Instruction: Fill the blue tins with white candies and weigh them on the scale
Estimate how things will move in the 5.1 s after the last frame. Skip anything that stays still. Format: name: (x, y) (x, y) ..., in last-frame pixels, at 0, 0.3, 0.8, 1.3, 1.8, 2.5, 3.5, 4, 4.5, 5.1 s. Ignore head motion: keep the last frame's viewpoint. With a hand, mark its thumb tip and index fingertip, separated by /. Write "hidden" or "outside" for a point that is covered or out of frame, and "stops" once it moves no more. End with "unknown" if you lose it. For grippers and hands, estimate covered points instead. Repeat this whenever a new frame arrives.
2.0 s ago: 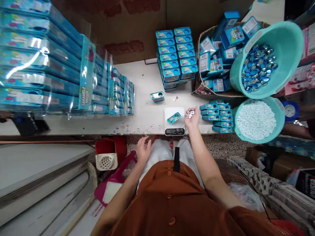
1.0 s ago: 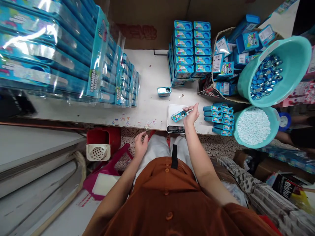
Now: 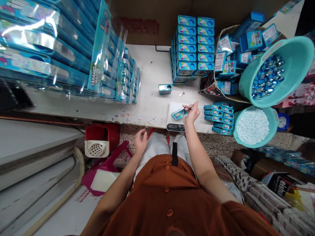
handful of white candies: hidden hidden hidden hidden hidden hidden (261, 135) (219, 122) (195, 108) (189, 111)
left hand: (146, 133)/(146, 130) (146, 133)/(146, 130) (146, 133)/(146, 130) (145, 133)/(145, 130) (146, 132)/(146, 130) (192, 120)/(191, 111) (174, 137)/(168, 131) (162, 138)/(163, 135) (142, 141)/(145, 138) (136, 141)/(140, 137)
right hand: (199, 102)/(190, 108) (199, 102)/(190, 108) (199, 103)/(190, 108) (189, 106)/(183, 105) (193, 110)/(193, 105) (252, 133)/(251, 132) (273, 131)/(264, 132) (222, 114)/(221, 119) (204, 101)/(197, 106) (202, 101)/(192, 108)

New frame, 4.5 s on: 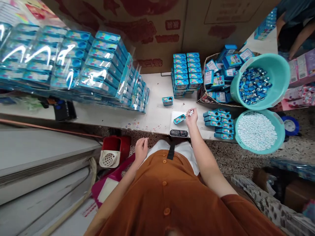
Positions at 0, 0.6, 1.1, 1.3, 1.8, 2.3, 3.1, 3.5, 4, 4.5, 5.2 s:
left hand: (147, 140)/(149, 139) (142, 140)/(146, 139) (142, 139)/(146, 138) (142, 139)/(146, 138) (143, 138)/(146, 138) (144, 138)/(147, 137) (146, 138)/(148, 137) (147, 138)/(150, 137) (152, 138)/(154, 137) (172, 143)/(173, 142) (181, 147)/(182, 146)
right hand: (197, 106)/(192, 110) (194, 106)/(187, 112) (193, 106)/(186, 111) (199, 107)/(189, 111) (195, 106)/(186, 111) (192, 108)/(184, 113) (181, 118)/(184, 114) (180, 117)/(184, 113) (220, 123)/(220, 121) (243, 132)/(243, 134) (241, 137)/(240, 136)

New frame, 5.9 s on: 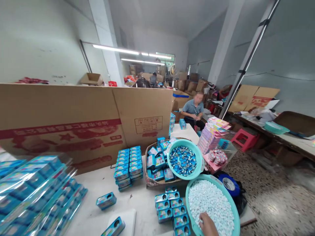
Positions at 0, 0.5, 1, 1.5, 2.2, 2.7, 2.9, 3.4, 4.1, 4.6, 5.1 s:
right hand: (202, 226)/(199, 223) (205, 214)/(206, 217) (146, 209)/(149, 208) (115, 220)/(121, 218) (115, 226)/(119, 224) (114, 223)/(118, 224) (114, 223)/(118, 223) (113, 226)/(117, 226) (114, 226)/(115, 224) (129, 224)/(132, 227) (181, 223)/(184, 220)

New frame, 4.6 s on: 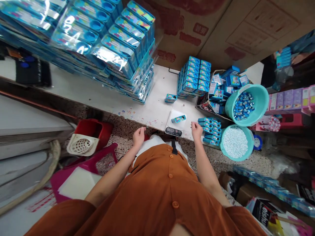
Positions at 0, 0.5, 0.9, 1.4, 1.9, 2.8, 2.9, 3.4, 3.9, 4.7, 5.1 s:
left hand: (143, 128)/(146, 129) (154, 128)/(155, 129) (164, 134)/(163, 134) (171, 134)/(171, 135) (166, 131)/(167, 132) (168, 116)/(169, 116) (167, 118)/(167, 117) (168, 122)/(168, 121) (173, 129)/(171, 128) (169, 131)/(169, 130) (168, 127)/(168, 127)
right hand: (193, 122)/(191, 124) (220, 140)/(218, 139) (227, 139)/(227, 139) (228, 140)/(226, 140) (205, 122)/(202, 121) (204, 138)/(203, 137) (204, 141)/(202, 140) (221, 143)/(222, 142) (225, 139)/(223, 138) (190, 118)/(188, 117) (195, 120)/(193, 118)

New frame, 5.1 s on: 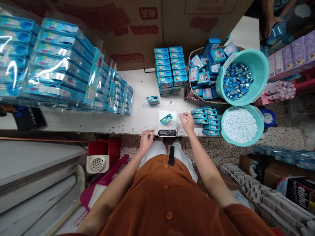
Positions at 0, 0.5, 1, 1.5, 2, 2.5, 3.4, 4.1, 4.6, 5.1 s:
blue candy tin: (166, 119) (166, 119) (166, 119) (162, 115) (157, 103) stops
blue candy tin: (198, 111) (198, 111) (198, 111) (198, 111) (198, 111) (198, 111) (167, 118) stops
left hand: (153, 132)/(155, 131) (152, 127)/(153, 126) (159, 128)/(157, 124) (163, 116)/(161, 111) (156, 106)/(157, 100) (191, 115)/(193, 108) (166, 123)/(164, 117) (160, 144)/(154, 138) (163, 146)/(160, 141) (163, 146)/(160, 142)
right hand: (180, 116)/(179, 115) (201, 128)/(200, 126) (231, 129)/(234, 128) (221, 134)/(224, 131) (219, 142)/(221, 140) (227, 139)/(228, 137) (232, 139)/(233, 136) (231, 131)/(237, 130) (231, 129)/(234, 128) (254, 126)/(248, 128)

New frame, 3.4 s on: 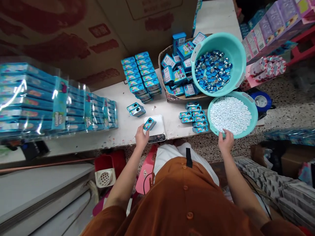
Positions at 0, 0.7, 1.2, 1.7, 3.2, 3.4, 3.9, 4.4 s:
handful of white candies: hidden hidden hidden (237, 121) (149, 115) stops
left hand: (148, 130)/(145, 124) (148, 152)/(142, 147) (151, 153)/(148, 149) (150, 153)/(148, 149) (128, 159)/(129, 156) stops
right hand: (220, 133)/(222, 130) (221, 124)/(228, 121) (221, 121)/(225, 120) (243, 114)/(238, 118) (152, 105)/(150, 112) (150, 106)/(148, 113) (149, 107)/(147, 112) (151, 106)/(150, 113)

